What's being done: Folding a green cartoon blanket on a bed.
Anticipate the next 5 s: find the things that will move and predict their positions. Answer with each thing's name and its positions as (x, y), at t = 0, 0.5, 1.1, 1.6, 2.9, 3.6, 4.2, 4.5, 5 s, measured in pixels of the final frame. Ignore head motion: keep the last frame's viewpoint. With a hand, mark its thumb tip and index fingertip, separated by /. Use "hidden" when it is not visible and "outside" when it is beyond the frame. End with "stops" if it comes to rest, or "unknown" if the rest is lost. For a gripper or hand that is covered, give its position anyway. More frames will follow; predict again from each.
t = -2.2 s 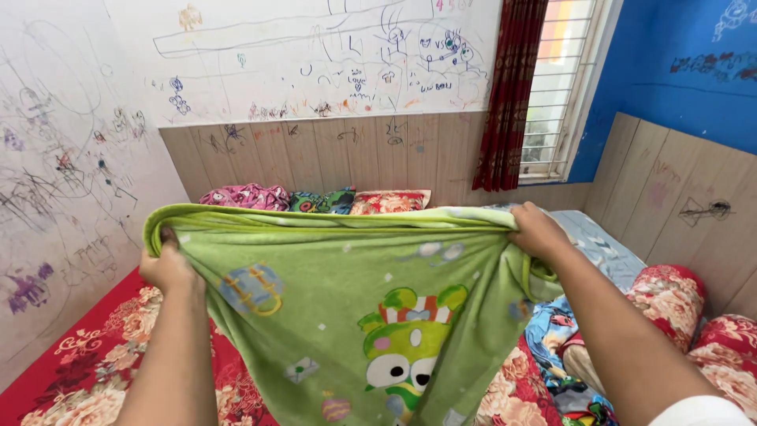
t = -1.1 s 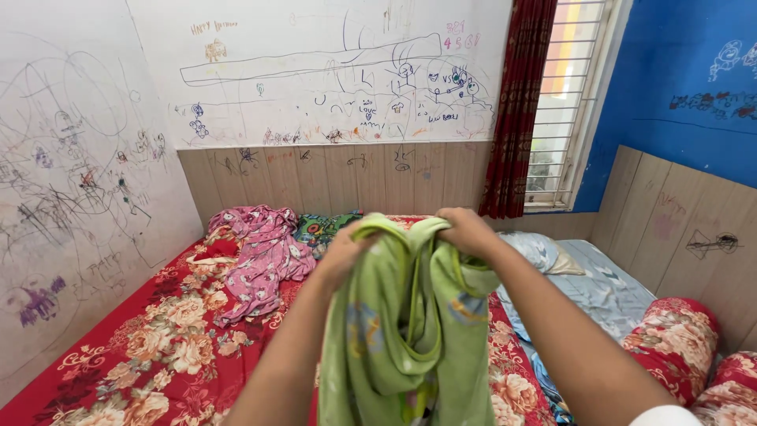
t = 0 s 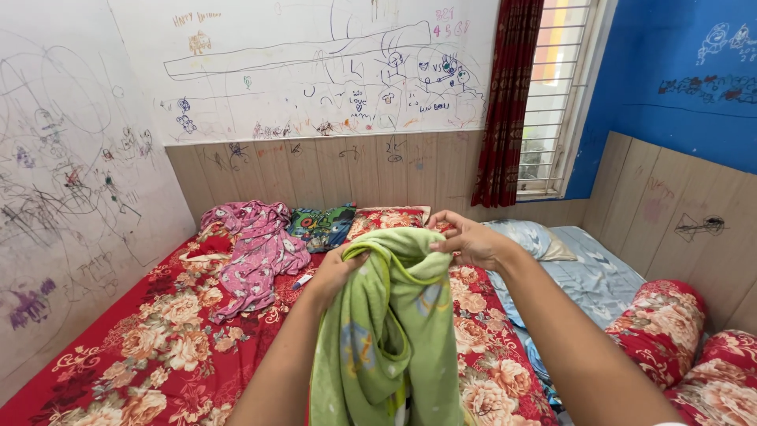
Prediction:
green cartoon blanket: (388, 331) (397, 338) (394, 340) (392, 358) (389, 312) (392, 310) (399, 324) (399, 322) (383, 267)
left hand: (368, 254)/(373, 249) (394, 263)/(399, 257) (378, 267)/(383, 261) (301, 248)/(304, 244) (209, 236)/(209, 232) (190, 241)/(191, 240) (208, 274)/(205, 274) (227, 286)/(221, 295) (230, 174)/(220, 163)
right hand: (435, 244)/(430, 229) (444, 277)/(459, 258) (442, 245)/(447, 245) (490, 229)/(481, 229) (568, 220)/(561, 209) (568, 217)/(565, 212) (599, 274)/(599, 274) (578, 257)/(584, 266) (539, 136)/(532, 132)

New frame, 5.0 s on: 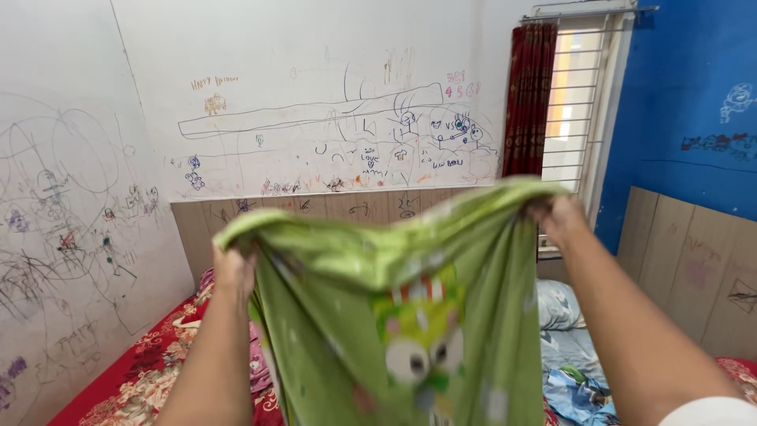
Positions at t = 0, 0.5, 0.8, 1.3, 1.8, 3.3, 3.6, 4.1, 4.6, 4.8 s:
green cartoon blanket: (396, 325) (380, 291) (386, 349) outside outside outside outside outside outside outside
left hand: (244, 233)/(235, 223) (190, 219)/(182, 211) (221, 320)/(222, 303) (242, 385)/(245, 373) (238, 424)/(242, 412) outside outside outside outside outside
right hand: (547, 186)/(538, 183) (570, 176)/(559, 166) (555, 256)/(550, 245) (558, 339)/(554, 328) (580, 384)/(577, 373) outside outside outside outside outside/(544, 424)

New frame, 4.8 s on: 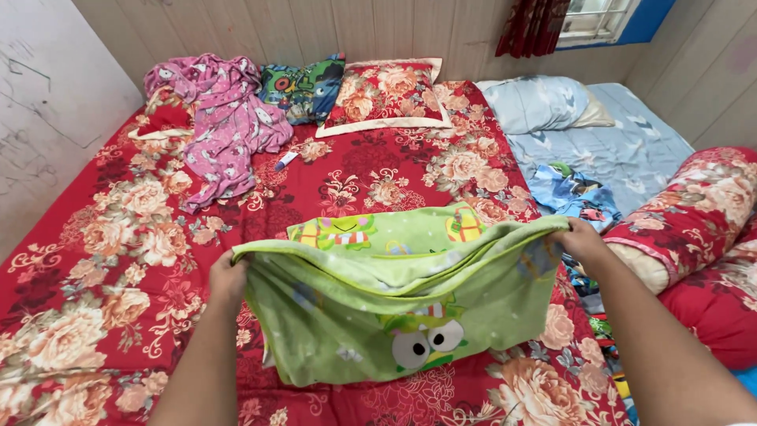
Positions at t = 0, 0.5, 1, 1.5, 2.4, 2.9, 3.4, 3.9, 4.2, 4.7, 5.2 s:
green cartoon blanket: (396, 302) (394, 296) (397, 289) (403, 286) (405, 292) stops
left hand: (249, 255)/(251, 249) (254, 245)/(255, 245) (246, 231)/(245, 233) (252, 231)/(250, 234) (324, 239)/(322, 240) (360, 259)/(348, 244) (339, 250)/(318, 238) (371, 245)/(356, 230) (329, 249)/(311, 239) (383, 274)/(373, 257) (311, 305)/(294, 290)
right hand: (547, 238)/(541, 226) (519, 232)/(516, 223) (522, 205)/(521, 201) (518, 203)/(522, 202) (474, 230)/(471, 224) (424, 251)/(428, 235) (443, 233)/(451, 218) (421, 238)/(427, 224) (456, 234)/(468, 222) (404, 262)/(405, 244) (474, 277)/(483, 260)

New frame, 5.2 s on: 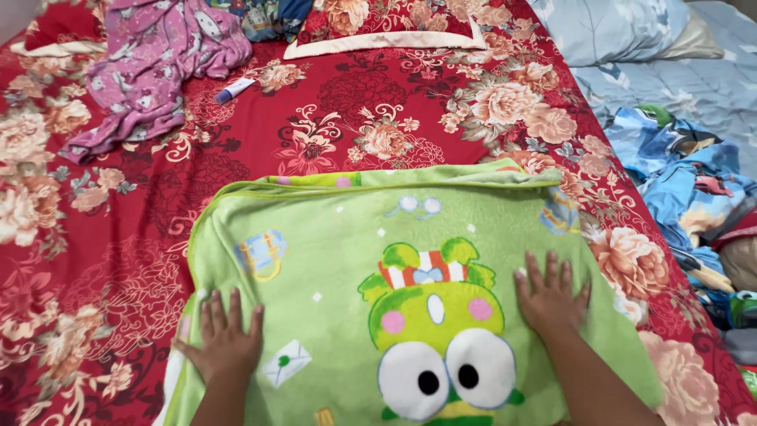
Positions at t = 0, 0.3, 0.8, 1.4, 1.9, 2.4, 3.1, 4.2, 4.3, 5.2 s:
left hand: (260, 312)/(236, 287) (241, 340)/(211, 319) (249, 381)/(216, 359) (235, 397)/(189, 391) (214, 413)/(191, 408) (363, 369)/(355, 332) (266, 302)/(228, 285) (303, 236)/(267, 224) (298, 238)/(261, 227) (318, 382)/(291, 337)
right hand: (518, 278)/(531, 251) (550, 299)/(558, 275) (561, 347)/(561, 322) (580, 367)/(619, 353) (617, 368)/(640, 357) (429, 361)/(427, 326) (532, 279)/(549, 255) (514, 218)/(532, 198) (519, 219)/(542, 201) (544, 352)/(543, 318)

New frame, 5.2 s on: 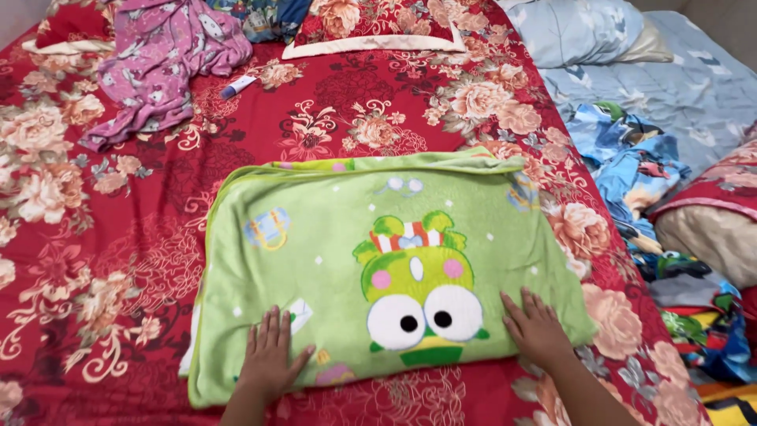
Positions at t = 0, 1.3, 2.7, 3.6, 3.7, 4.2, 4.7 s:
green cartoon blanket: (388, 272) (403, 283) (383, 286) (388, 256) (387, 255) (393, 264) (385, 269)
left hand: (308, 348)/(282, 310) (263, 374)/(281, 356) (232, 319)/(242, 291) (241, 220)/(242, 207) (244, 220)/(244, 208) (376, 235)/(367, 215) (287, 246)/(276, 223)
right hand: (508, 320)/(508, 291) (554, 349)/(535, 332) (559, 287)/(550, 272) (532, 196)/(528, 183) (529, 194)/(524, 183) (416, 225)/(417, 203) (477, 224)/(478, 200)

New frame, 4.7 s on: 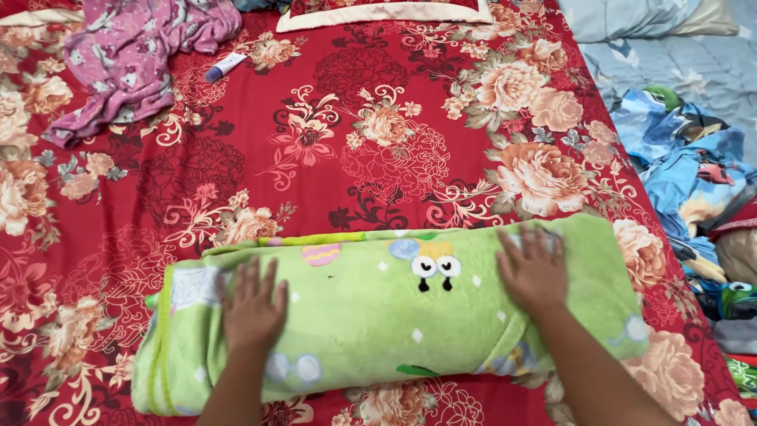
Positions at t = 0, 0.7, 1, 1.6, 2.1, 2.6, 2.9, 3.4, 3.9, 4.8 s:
green cartoon blanket: (393, 311) (386, 314) (388, 315) (391, 303) (382, 311) (395, 307) (395, 303) (439, 302) (393, 304) (386, 294)
left hand: (284, 285)/(271, 257) (242, 276)/(207, 261) (360, 287)/(338, 258) (257, 305)/(243, 275) (306, 290)/(271, 269) (429, 309)/(393, 268) (448, 310)/(416, 270) (450, 281)/(449, 273) (409, 221)/(422, 232) (409, 229)/(397, 207)
right hand: (498, 259)/(501, 229) (524, 249)/(545, 231) (449, 264)/(458, 237) (518, 274)/(524, 244) (544, 278)/(607, 270) (575, 271)/(578, 270) (588, 245)/(597, 247) (592, 218)/(636, 207) (423, 260)/(451, 251) (439, 231)/(425, 233)

